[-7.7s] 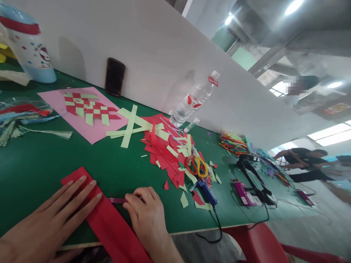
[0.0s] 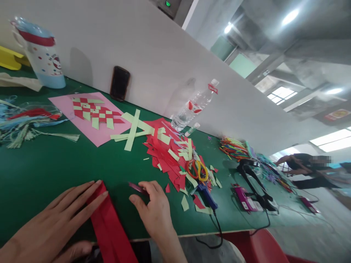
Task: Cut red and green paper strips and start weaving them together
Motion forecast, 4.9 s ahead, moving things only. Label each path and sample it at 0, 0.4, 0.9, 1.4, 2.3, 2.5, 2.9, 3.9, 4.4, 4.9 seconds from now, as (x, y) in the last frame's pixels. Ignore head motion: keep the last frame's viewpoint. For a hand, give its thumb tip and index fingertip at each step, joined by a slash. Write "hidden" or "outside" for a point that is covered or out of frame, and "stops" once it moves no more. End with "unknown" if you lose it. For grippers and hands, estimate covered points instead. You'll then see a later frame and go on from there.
long folded red paper strip: (109, 229) (110, 224) (124, 220) (138, 208) (145, 211) (146, 212) (148, 211) (132, 186) (132, 192) (114, 172)
red paper offcut strip: hidden hidden hidden hidden (153, 208) (155, 210) (152, 209) (172, 129) (166, 132) (166, 132)
pink craft knife: (139, 190) (117, 213) (126, 204) (160, 165) (165, 155) (165, 159) (163, 158) (206, 131) (184, 160) (178, 195)
left hand: (95, 225)/(107, 194) (102, 195)/(106, 172) (111, 178)/(114, 171) (138, 171)/(140, 158) (151, 167)/(145, 147) (154, 168)/(148, 150) (157, 164)/(149, 149) (101, 156)/(101, 152) (98, 172)/(98, 155) (79, 218)/(93, 215)
right hand: (131, 195)/(135, 187) (122, 219)/(119, 196) (126, 209)/(122, 191) (149, 167)/(142, 163) (158, 162)/(155, 170) (154, 170)/(155, 171) (151, 166)/(155, 171) (196, 125)/(198, 125) (177, 160)/(172, 160) (172, 194)/(166, 187)

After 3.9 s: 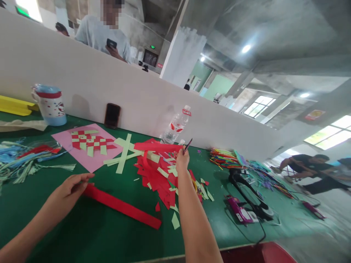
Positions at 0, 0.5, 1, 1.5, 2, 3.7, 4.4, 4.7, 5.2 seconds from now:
long folded red paper strip: (122, 207) (122, 213) (104, 194) (116, 213) (119, 207) hidden (111, 179) (113, 181) (114, 182)
pink craft knife: (187, 147) (167, 176) (164, 211) (148, 208) (154, 207) stops
red and yellow scissors: (192, 179) (192, 179) (192, 179) (192, 179) (192, 179) (192, 179) (155, 226) (152, 227) (151, 230)
left hand: (93, 180)/(94, 177) (90, 196)/(91, 180) (71, 240)/(83, 235) (78, 246)/(96, 237) (96, 243)/(111, 219) unknown
right hand: (178, 143)/(180, 142) (159, 176)/(158, 177) (158, 210)/(154, 205) (156, 214)/(149, 203) (133, 218)/(133, 203) (189, 181)/(193, 177) (152, 252)/(153, 215) (147, 258)/(149, 215) (145, 262)/(148, 218)

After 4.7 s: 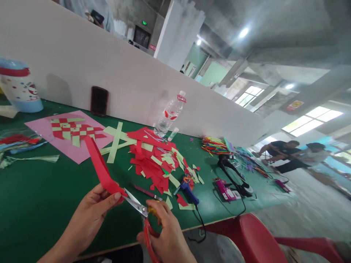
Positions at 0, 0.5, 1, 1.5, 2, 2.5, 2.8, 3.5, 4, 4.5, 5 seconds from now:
long folded red paper strip: (102, 172) (103, 172) (104, 173) (107, 174) (112, 175) (113, 175) (114, 176) (113, 175) (113, 175) (118, 181) (96, 176)
red and yellow scissors: (146, 213) (146, 214) (146, 216) (147, 217) (147, 216) (147, 219) (147, 219) (147, 221) (146, 221) (152, 205) (153, 208)
left hand: (122, 190)/(119, 187) (124, 194)/(122, 189) (125, 196)/(124, 192) (128, 196)/(125, 193) (131, 199)/(128, 197) (131, 202)/(128, 196) (131, 203)/(128, 197) (131, 205)/(129, 198) (131, 207)/(128, 198) unknown
right hand: (142, 239)/(143, 201) (140, 243)/(142, 203) (144, 242)/(145, 204) (143, 240)/(145, 206) (142, 239)/(146, 206) (142, 242)/(146, 207) (141, 243)/(145, 209) (141, 244)/(145, 209) (139, 242)/(146, 209) (133, 215)/(145, 197) (142, 216)/(152, 196)

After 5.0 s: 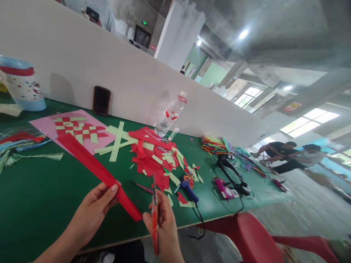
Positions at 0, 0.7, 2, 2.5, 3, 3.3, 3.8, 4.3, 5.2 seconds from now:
long folded red paper strip: (101, 173) (115, 194) (109, 200) (101, 202) (93, 205) (86, 200) (88, 202) (88, 203) (62, 219)
red and yellow scissors: (155, 205) (168, 182) (187, 174) (187, 177) stops
left hand: (118, 184)/(118, 184) (116, 184)/(118, 187) (99, 201)/(99, 196) unknown
right hand: (144, 212)/(153, 193) (165, 192)/(167, 177) (185, 175)/(187, 169) (145, 190)/(140, 182) (128, 213)/(125, 205) (122, 218)/(119, 213) (124, 228)/(120, 223) (124, 223)/(125, 212) (127, 215)/(128, 218)

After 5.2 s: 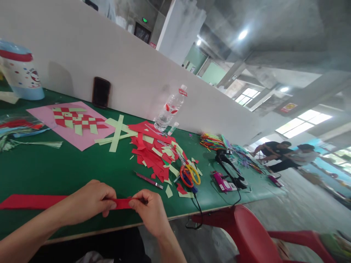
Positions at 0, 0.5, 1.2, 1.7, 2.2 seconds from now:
long folded red paper strip: (63, 202) (66, 201) (90, 201) (101, 188) (77, 185)
left hand: (116, 202)/(107, 215) (118, 202)/(106, 219) (98, 195)/(83, 209) (95, 197)/(104, 184) (114, 219)/(112, 194)
right hand: (128, 202)/(129, 204) (123, 204)/(117, 210) (145, 200)/(140, 206) (138, 202)/(138, 210) (148, 181)/(146, 180)

